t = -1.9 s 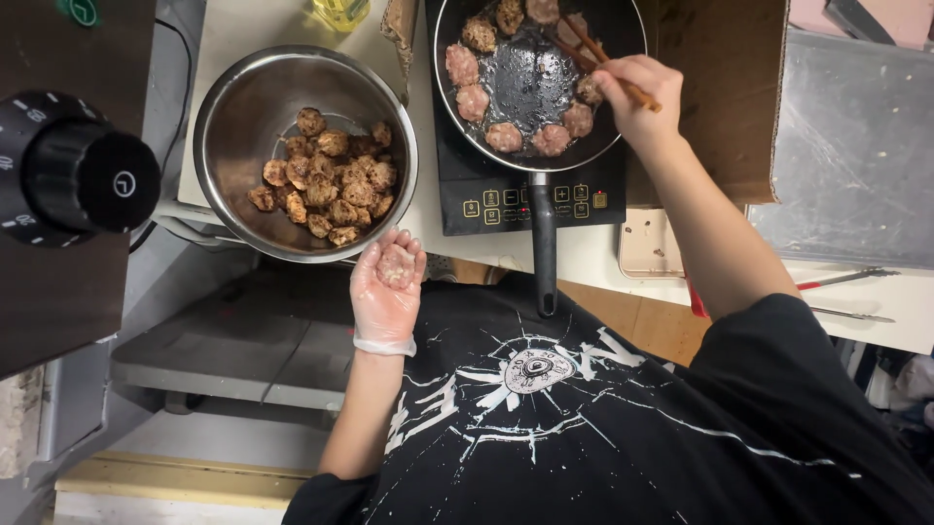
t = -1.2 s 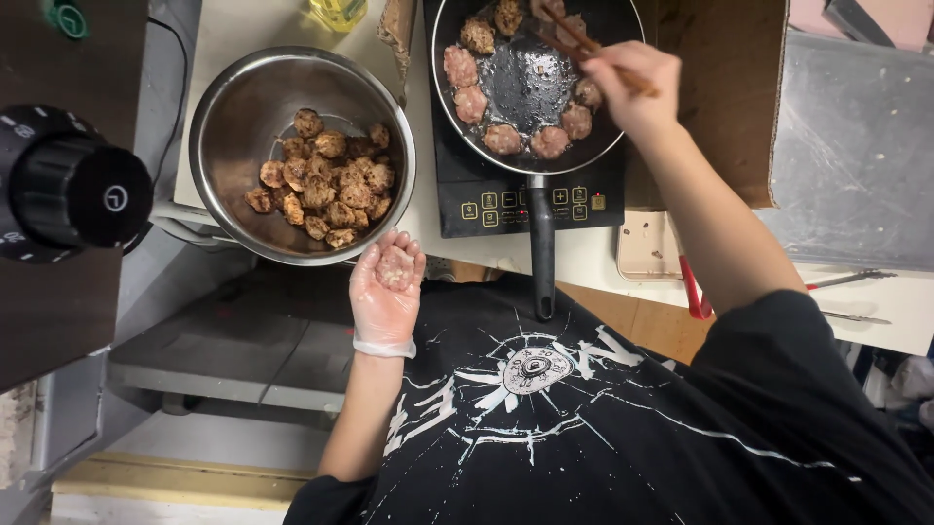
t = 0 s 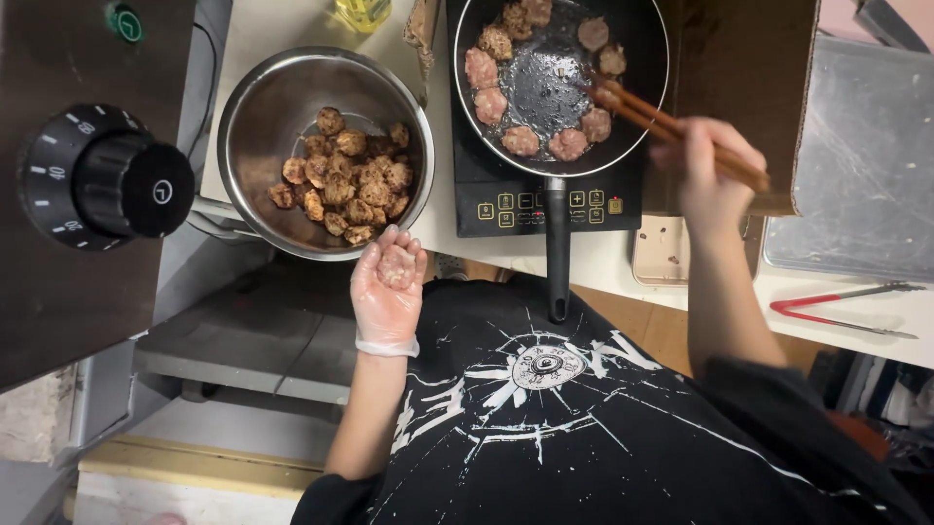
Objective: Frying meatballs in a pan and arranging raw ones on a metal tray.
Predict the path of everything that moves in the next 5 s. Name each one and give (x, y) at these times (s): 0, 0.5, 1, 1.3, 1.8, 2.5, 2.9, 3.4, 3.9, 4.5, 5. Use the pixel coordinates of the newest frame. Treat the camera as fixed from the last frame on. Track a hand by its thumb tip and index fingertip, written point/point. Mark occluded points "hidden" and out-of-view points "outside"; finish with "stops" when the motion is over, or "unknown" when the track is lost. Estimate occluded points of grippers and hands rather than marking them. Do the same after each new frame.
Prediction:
wooden chopsticks: (674, 131) (586, 133) (546, 88) (553, 87) (592, 48) (451, 213) (638, 103) (599, 76) (603, 59) (717, 122) (588, 134)
raw meatball: (397, 267) (412, 261) (389, 281) (386, 280) (386, 276) (366, 288) (384, 280) (390, 267) (393, 256) (390, 257) (401, 265)
browned meatball: (495, 41) (495, 41) (495, 41) (492, 43) (510, 23) (355, 200) hidden hidden hidden hidden hidden
left hand: (371, 248)/(391, 234) (393, 237)/(413, 227) (364, 262)/(382, 249) (360, 262)/(376, 248) (362, 257)/(378, 244) (340, 271)/(357, 256) (357, 262)/(377, 246) (364, 248)/(384, 232) (370, 236)/(388, 222) (365, 237)/(385, 223) (377, 244)/(399, 230)
right hand: (696, 125)/(682, 128) (589, 133)/(593, 127) (539, 113)/(544, 100) (542, 108)/(548, 97) (612, 29)/(596, 40) (458, 207)/(460, 205) (657, 88)/(640, 97) (612, 65)/(606, 71) (603, 49)/(596, 56) (758, 111)/(735, 121) (591, 133)/(592, 128)

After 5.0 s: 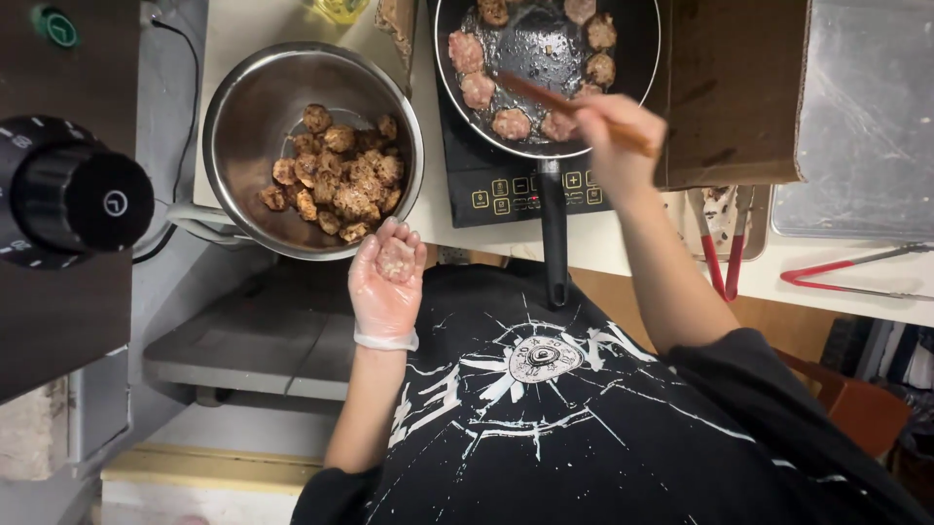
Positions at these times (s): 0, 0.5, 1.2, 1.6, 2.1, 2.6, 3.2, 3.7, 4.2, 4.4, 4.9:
wooden chopsticks: (576, 112) (807, 148) (669, 72) (617, 86) (626, 67) (678, 38) (624, 91) (666, 77) (694, 122) (697, 135) (651, 105)
raw meatball: (395, 260) (394, 259) (390, 257) (390, 253) (402, 247) (405, 247) (404, 249) (399, 250) (404, 251) (406, 252) (424, 248)
browned meatball: (601, 32) (601, 32) (601, 32) (597, 30) (604, 8) (572, 34) (561, 49) (599, 31) stops
left hand: (370, 240)/(391, 225) (369, 239)/(388, 225) (364, 235)/(383, 221) (365, 234)/(384, 220) (379, 225)/(398, 214) (381, 225)/(401, 214) (381, 227)/(402, 216) (376, 231)/(396, 217) (381, 230)/(401, 218) (383, 230)/(404, 219) (404, 226)/(425, 216)
right hand: (580, 111)/(580, 105) (871, 163)/(846, 166) (673, 64)/(675, 68) (598, 108)/(610, 99) (609, 90)/(622, 86) (730, 2)/(701, 34) (630, 90)/(628, 96) (678, 70)/(668, 78) (735, 117)/(711, 127) (736, 133)/(712, 141) (657, 100)/(655, 105)

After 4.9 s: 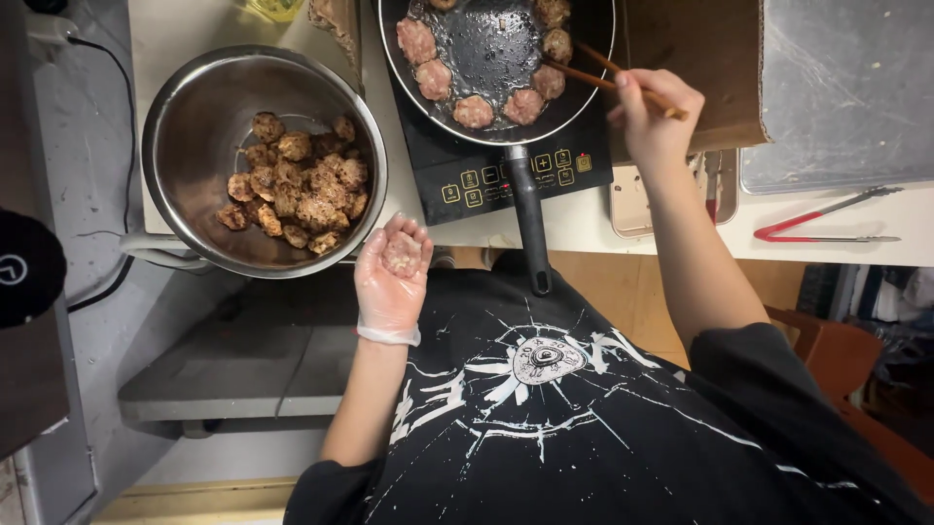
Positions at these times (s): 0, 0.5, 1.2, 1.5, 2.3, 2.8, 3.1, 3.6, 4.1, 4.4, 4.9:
wooden chopsticks: (616, 82) (632, 60) (635, 73) (586, 40) (489, 24) (561, 55) (509, 38) (503, 34) (557, 11) outside outside
raw meatball: (401, 254) (390, 260) (388, 257) (384, 261) (376, 275) (372, 278) stops
browned meatball: outside outside outside outside outside (446, 26) (421, 5) stops
left hand: (378, 233)/(398, 220) (365, 240)/(385, 227) (364, 235)/(385, 222) (357, 240)/(379, 225) (347, 258)/(367, 244) (341, 260)/(359, 245) (342, 258)/(360, 243) (335, 268)/(353, 252) stops
right hand: (622, 75)/(619, 81) (665, 41)/(647, 56) (656, 60)/(643, 69) (600, 29)/(592, 41) (490, 43)/(503, 39) (579, 46)/(571, 52) (514, 36)/(513, 44) (495, 67)/(503, 55) (557, 10)/(560, 10) outside outside

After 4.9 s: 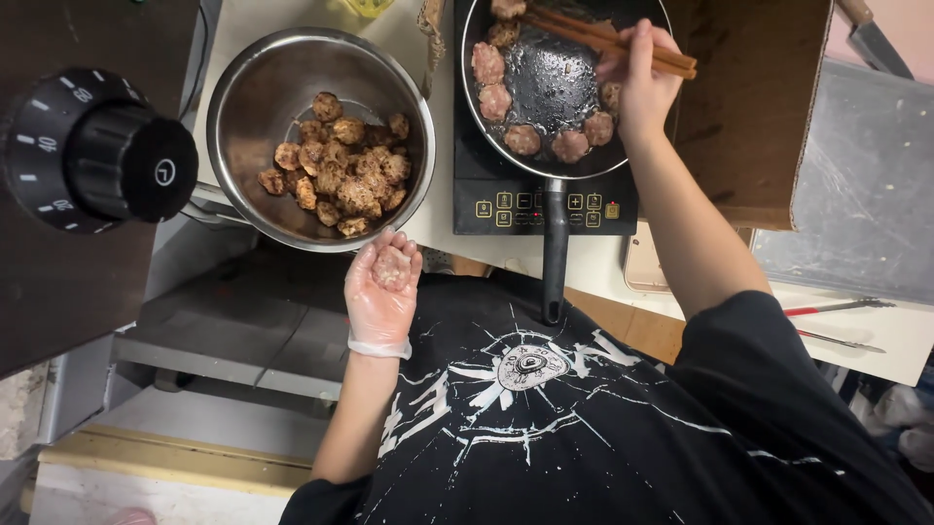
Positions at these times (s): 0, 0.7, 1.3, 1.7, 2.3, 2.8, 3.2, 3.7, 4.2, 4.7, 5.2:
wooden chopsticks: (609, 41) (556, 72) (612, 89) (646, 130) (538, 124) (598, 107) (580, 87) (576, 85) (612, 81) (605, 54) (596, 93)
browned meatball: (502, 32) (507, 38) (529, 21) stops
partly browned meatball: (508, 6) (563, 15) stops
large pink meatball, one side browned: (487, 64) (487, 64) (487, 64) (487, 64) (487, 64) (507, 52) (492, 36) (506, 26) (517, 28) (514, 30) (499, 67)
right hand: (646, 27)/(627, 37) (557, 74)/(557, 78) (625, 79)/(617, 87) (680, 129)/(664, 136) (546, 124)/(544, 122) (612, 104)/(609, 107) (609, 81)/(597, 84) (602, 85)/(591, 83) (635, 81)/(627, 81) (639, 46)/(630, 45) (618, 84)/(611, 84)

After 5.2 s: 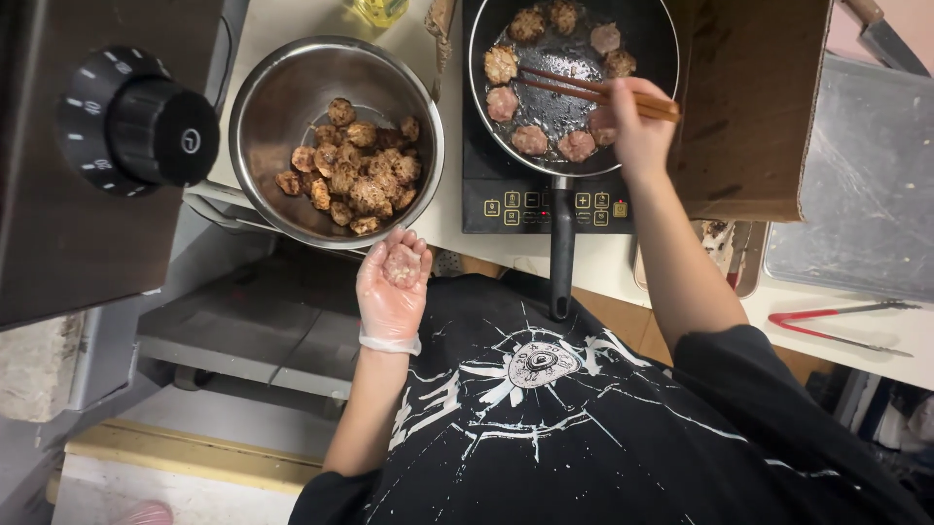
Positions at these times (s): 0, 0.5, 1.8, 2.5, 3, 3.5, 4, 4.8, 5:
wooden chopsticks: (598, 92) (601, 142) (567, 105) (555, 94) (568, 86) (572, 64) (595, 156) (533, 155) (538, 141)
large pink meatball, one side browned: (501, 64) (536, 53) stops
pink meatball, one side browned: (501, 104) (501, 104) (483, 42) (498, 34) (508, 27) (506, 37) (508, 116) (510, 92) (516, 85)
right hand: (620, 82)/(613, 83) (619, 137)/(611, 136) (603, 102)/(590, 101) (558, 93)/(555, 94) (585, 78)/(577, 80) (574, 66)/(576, 62) (594, 170)/(596, 159) (525, 193)/(528, 178) (530, 180)/(533, 167)

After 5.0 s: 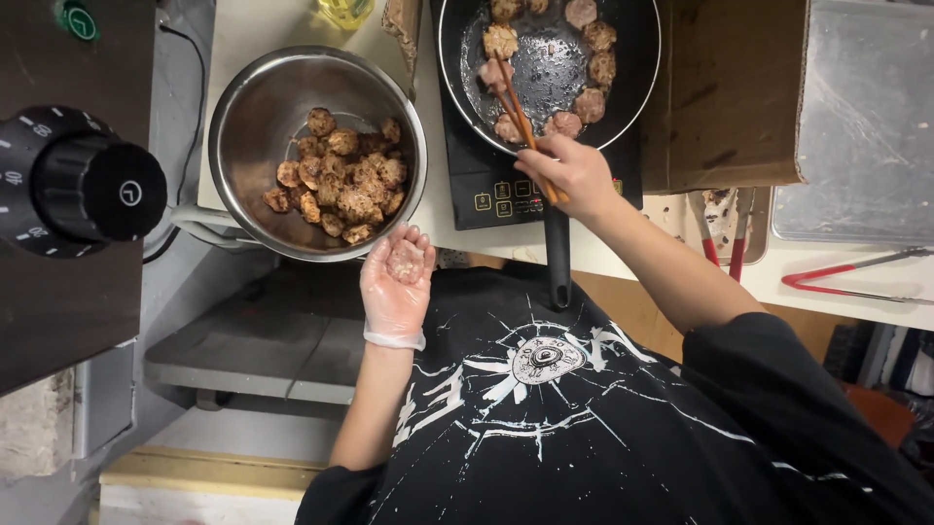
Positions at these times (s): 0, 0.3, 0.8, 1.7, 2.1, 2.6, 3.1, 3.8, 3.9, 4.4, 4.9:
wooden chopsticks: (524, 128) (570, 116) (636, 99) (582, 135) (609, 132) (582, 122) (574, 113) (553, 113) (557, 116) (544, 46) (494, 46)
raw meatball: (406, 262) (406, 263) (407, 260) (409, 260) (409, 260) (408, 261) (408, 263) (408, 262) (406, 261) (407, 271) (404, 293)
pink meatball, one side browned: (495, 73) (514, 57) (537, 65) (514, 79) (497, 101) (478, 82) (484, 88) (471, 76) stops
left hand: (382, 241)/(402, 230) (383, 241)/(402, 231) (385, 240)/(404, 228) (388, 241)/(407, 228) (387, 240)/(406, 229) (385, 240)/(404, 228) (385, 243)/(404, 231) (384, 241)/(405, 230) (382, 242)/(403, 231) (382, 251)/(400, 239) (378, 278)/(393, 264)
right hand: (520, 169)/(521, 156) (561, 139)/(561, 130) (672, 89)/(661, 92) (585, 145)/(585, 142) (623, 135)/(614, 140) (591, 119)/(583, 124) (603, 108)/(587, 115) (574, 106)/(563, 112) (577, 105)/(565, 112) (551, 57)/(545, 46) (513, 31)/(502, 20)

